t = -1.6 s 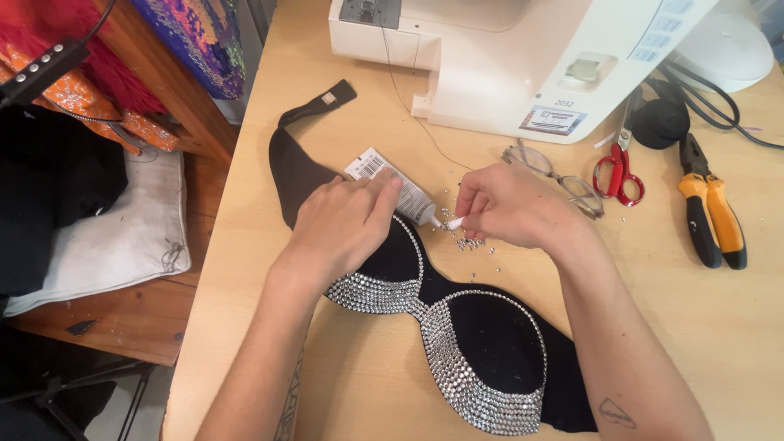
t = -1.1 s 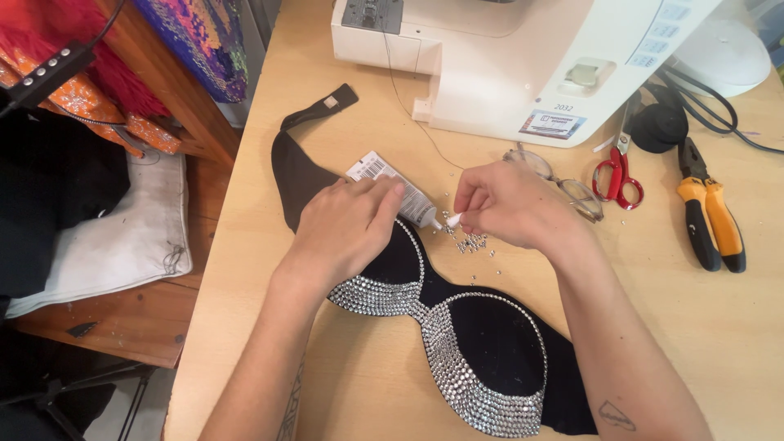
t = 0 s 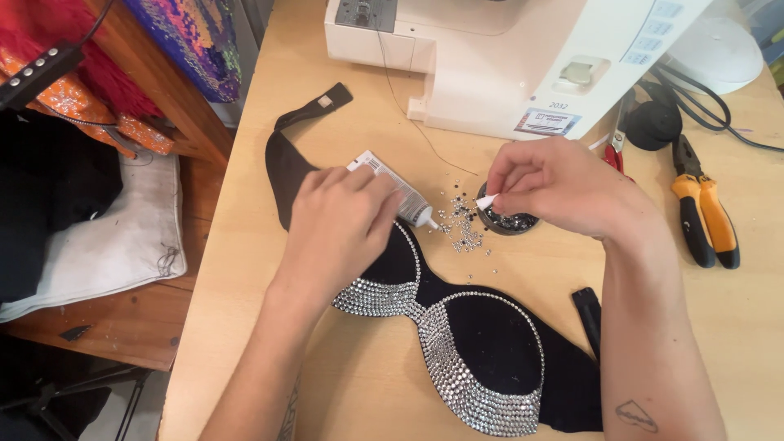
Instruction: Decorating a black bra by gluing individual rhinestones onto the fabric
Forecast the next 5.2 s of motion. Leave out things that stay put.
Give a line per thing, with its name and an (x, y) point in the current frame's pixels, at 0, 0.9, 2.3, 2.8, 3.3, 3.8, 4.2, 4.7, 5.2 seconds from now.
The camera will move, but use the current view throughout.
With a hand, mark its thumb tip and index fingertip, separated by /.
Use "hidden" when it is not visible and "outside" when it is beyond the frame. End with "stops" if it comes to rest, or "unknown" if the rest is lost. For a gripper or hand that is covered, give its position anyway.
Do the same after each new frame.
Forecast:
white glue cap with pin: (485, 202) (474, 187) (461, 186) (430, 180) (420, 197) (423, 198) (436, 189) (432, 193) (428, 190)
left hand: (396, 194)/(380, 205) (387, 171)/(364, 203) (380, 174)/(368, 200) (390, 203)/(386, 162) (406, 224)/(396, 163) (412, 217)/(395, 160) (414, 214)/(396, 160) (415, 212)/(389, 149) (416, 209)/(385, 142)
right hand: (494, 208)/(490, 203) (483, 187)/(475, 178) (473, 188)/(463, 183) (436, 190)/(436, 169) (431, 207)/(427, 186) (434, 200)/(433, 194) (448, 194)/(451, 178) (446, 181)/(441, 187) (441, 176)/(441, 186)

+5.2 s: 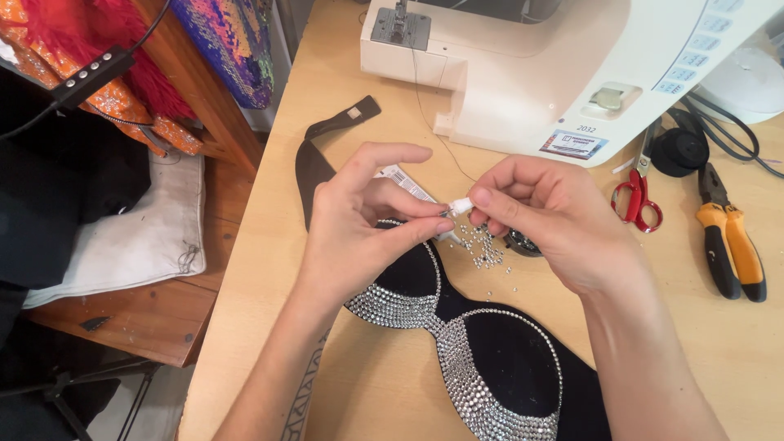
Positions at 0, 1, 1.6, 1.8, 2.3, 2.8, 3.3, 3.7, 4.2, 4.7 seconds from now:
white glue cap with pin: (461, 206) (472, 202) (413, 231) (375, 254) (363, 256) (354, 262) (358, 261) (357, 264) (355, 266) (367, 246)
small silver rhinestone: (446, 213) (452, 203) (397, 236) (362, 259) (349, 266) (344, 270) hidden hidden hidden hidden
left hand: (451, 225)/(426, 158) (417, 192)/(395, 132) (313, 169)/(321, 197) (284, 225)/(290, 264) (360, 294)/(318, 232) (356, 294)/(325, 241) (358, 296)/(323, 245) (344, 275)/(330, 237) stops
right hand: (475, 193)/(473, 203) (481, 212)/(486, 191) (423, 239)/(427, 223) (385, 259)/(381, 241) (375, 254)/(360, 248) (368, 258)/(353, 256) (370, 257)/(357, 246) (370, 262)/(359, 250) (366, 265)/(358, 253) (379, 247)/(374, 226)

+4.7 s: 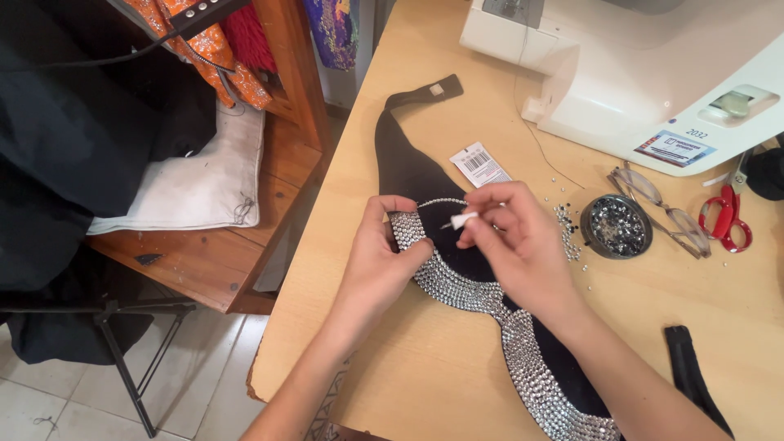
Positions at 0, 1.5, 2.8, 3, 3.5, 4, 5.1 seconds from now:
white glue cap with pin: (462, 220) (445, 233) (448, 226) (444, 227) (443, 233) (447, 230) (451, 226)
left hand: (426, 246)/(415, 207) (416, 227)/(408, 200) (408, 244)/(395, 191) (403, 241)/(388, 190) (412, 245)/(387, 189) (416, 237)/(386, 193) (422, 227)/(385, 197)
right hand: (474, 223)/(473, 201) (447, 247)/(453, 236) (458, 236)/(461, 225) (455, 238)/(456, 226) (453, 243)/(449, 231) (456, 240)/(456, 228) (460, 235)/(461, 225)

